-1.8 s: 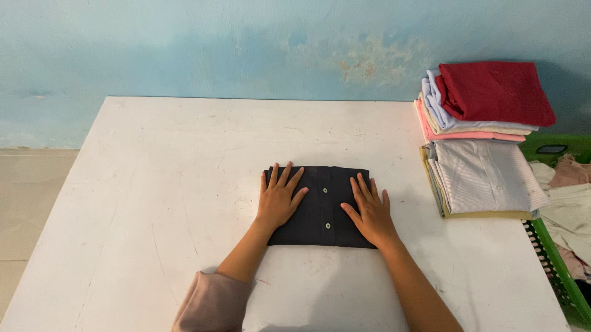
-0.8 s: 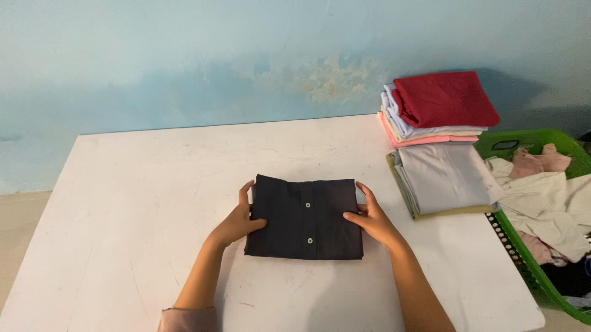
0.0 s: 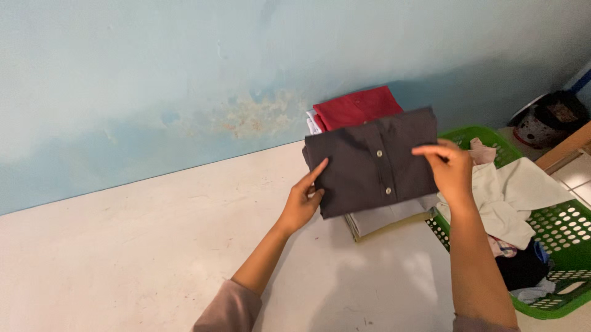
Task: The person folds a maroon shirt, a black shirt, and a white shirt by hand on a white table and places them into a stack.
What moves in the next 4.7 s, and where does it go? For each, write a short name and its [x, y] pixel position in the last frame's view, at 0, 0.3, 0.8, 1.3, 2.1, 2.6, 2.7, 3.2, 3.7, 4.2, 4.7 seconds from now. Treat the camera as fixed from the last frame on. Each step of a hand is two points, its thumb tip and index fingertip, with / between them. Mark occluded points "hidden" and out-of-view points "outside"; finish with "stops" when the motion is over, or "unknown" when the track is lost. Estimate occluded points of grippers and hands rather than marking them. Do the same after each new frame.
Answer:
folded black button-up shirt: [371, 162] [378, 95] [369, 101] [362, 103] stops
white long-sleeved shirt: [506, 196] [506, 196] [506, 196] [506, 196] [478, 181] [476, 180] [485, 178] [458, 199] [406, 208] [362, 225] [323, 252]
left hand: [323, 194]/[327, 160] [337, 130]/[338, 96] [335, 121]/[326, 99] [376, 169]/[372, 138] [396, 210]/[395, 183] [394, 213]/[396, 185] [394, 214]/[397, 187] [402, 224]/[405, 213] [335, 224]/[348, 226] [250, 232]/[251, 219] [249, 294]/[246, 275]
right hand: [423, 152]/[419, 149] [429, 79]/[425, 68] [391, 95]/[386, 95] [423, 130]/[426, 129] [459, 193]/[461, 181] [489, 181]/[497, 180] [529, 177]/[533, 180] [445, 237]/[446, 207] [379, 251]/[379, 233] [374, 267]/[376, 261] [249, 290]/[266, 298]

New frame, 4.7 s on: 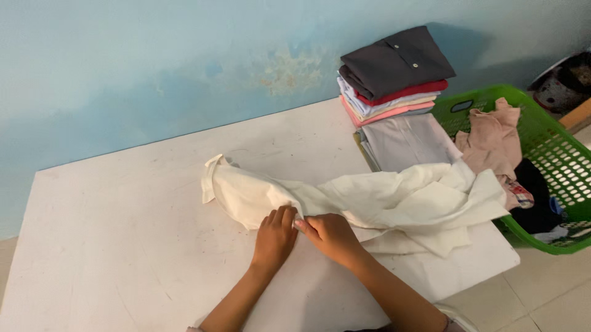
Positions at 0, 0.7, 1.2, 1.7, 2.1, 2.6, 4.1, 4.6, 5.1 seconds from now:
white long-sleeved shirt: [356, 203] [235, 211] [215, 214] [217, 211] [202, 213] [195, 217] [238, 227] [233, 230] [233, 227]
left hand: [296, 229]/[295, 211] [128, 236]/[134, 235] [279, 254]/[275, 226] [128, 226]/[139, 221] [223, 211]/[206, 193] [240, 242]/[217, 214] [189, 259]/[181, 230] [101, 262]/[60, 254] [73, 175]/[79, 166]
right hand: [299, 224]/[312, 232] [270, 228]/[257, 200] [261, 183]/[255, 181] [320, 163]/[316, 138] [268, 167]/[251, 159] [244, 173]/[239, 159] [317, 216]/[342, 208] [292, 166]/[298, 146] [294, 166]/[301, 149]

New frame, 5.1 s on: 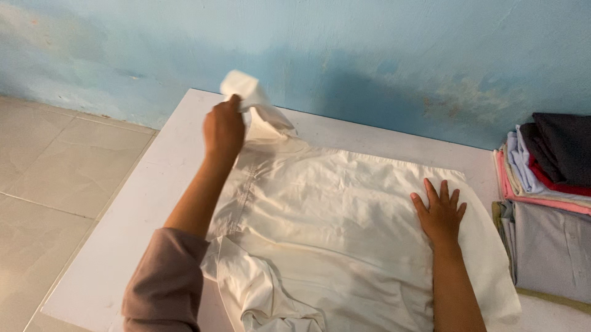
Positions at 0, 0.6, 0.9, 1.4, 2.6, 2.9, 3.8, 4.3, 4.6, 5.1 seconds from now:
white long-sleeved shirt: [342, 231] [339, 233] [333, 228] [350, 224] [337, 223] [334, 227] [333, 219] [343, 226] [341, 224] [339, 222]
left hand: [232, 110]/[238, 103] [222, 178]/[200, 167] [214, 155]/[211, 156] [229, 181]/[225, 172] [258, 265]/[260, 200] [263, 191]/[259, 175] [300, 207]/[297, 179] [300, 214]/[299, 187] stops
right hand: [412, 196]/[426, 181] [414, 198]/[428, 182] [415, 190]/[430, 175] [440, 210]/[446, 207] [427, 295]/[444, 263] [447, 225]/[454, 213] [357, 212]/[370, 189] [424, 239]/[447, 217] [427, 237]/[452, 215] [426, 239]/[443, 222]

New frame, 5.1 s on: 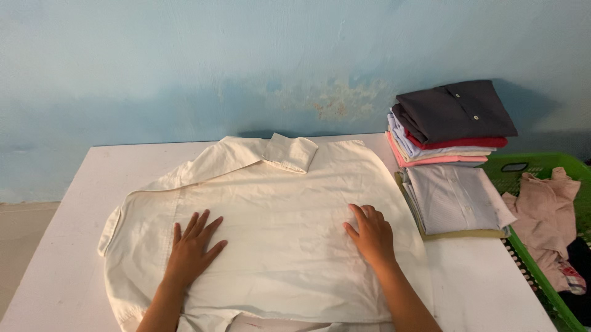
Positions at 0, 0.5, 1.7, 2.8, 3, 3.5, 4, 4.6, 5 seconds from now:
white long-sleeved shirt: [268, 235] [268, 234] [279, 230] [268, 205] [266, 205] [256, 198] [260, 223] stops
left hand: [225, 242]/[219, 218] [226, 241]/[220, 217] [228, 227]/[221, 205] [155, 246]/[152, 243] [150, 241]/[150, 242] [135, 214]/[135, 222] [132, 241]/[127, 252] [272, 254]/[276, 236] [278, 261]/[277, 233]
right hand: [345, 223]/[353, 204] [355, 220]/[367, 203] [337, 224]/[345, 197] [250, 235]/[259, 221] [261, 254]/[277, 247] [271, 209]/[288, 199] [287, 236]/[303, 235] [300, 241]/[317, 238] [382, 231]/[400, 233]

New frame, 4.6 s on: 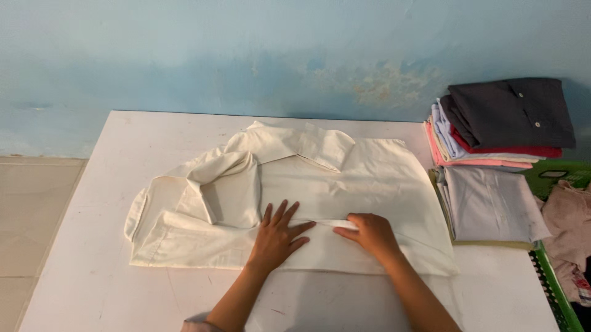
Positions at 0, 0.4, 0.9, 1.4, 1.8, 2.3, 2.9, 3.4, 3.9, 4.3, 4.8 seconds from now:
white long-sleeved shirt: [295, 206] [297, 204] [299, 202] [301, 204] [308, 203] [302, 202] [302, 210] [301, 215] [300, 214] [299, 215] [296, 209]
left hand: [310, 240]/[314, 223] [315, 248]/[316, 220] [320, 255]/[315, 210] [296, 216]/[296, 210] [332, 258]/[329, 222] [330, 254]/[327, 219] [217, 226]/[209, 206] [193, 229]/[174, 211] [171, 226]/[165, 224] [168, 237]/[160, 219] [218, 238]/[192, 207]
right hand: [336, 229]/[353, 229] [420, 228]/[439, 232] [435, 215]/[443, 221] [435, 213]/[441, 213] [390, 225]/[400, 204] [401, 220]/[421, 199] [331, 229]/[337, 204] [243, 192]/[256, 184] [253, 219]/[265, 208] [253, 256]/[254, 222] [207, 171]/[201, 161]

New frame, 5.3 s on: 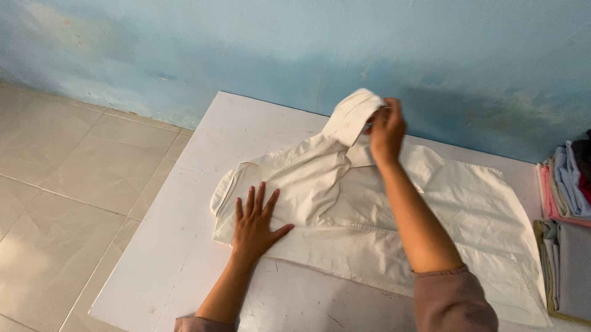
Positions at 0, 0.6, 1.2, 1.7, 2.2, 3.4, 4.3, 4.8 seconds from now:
white long-sleeved shirt: [374, 217] [377, 216] [371, 214] [366, 213] [369, 212] [379, 217] [370, 243] [366, 254]
left hand: [294, 227]/[276, 190] [277, 218]/[282, 207] [276, 222]/[286, 214] [272, 222]/[283, 212] [272, 224]/[284, 216] [259, 212]/[261, 204] [283, 239]/[276, 214] [315, 223]/[311, 212]
right hand: [377, 107]/[377, 107] [447, 177]/[451, 178] [483, 247]/[485, 234] [527, 239]/[529, 227] [493, 268]/[514, 244] [360, 175]/[372, 187] [456, 273]/[467, 251] [433, 253]/[434, 246]

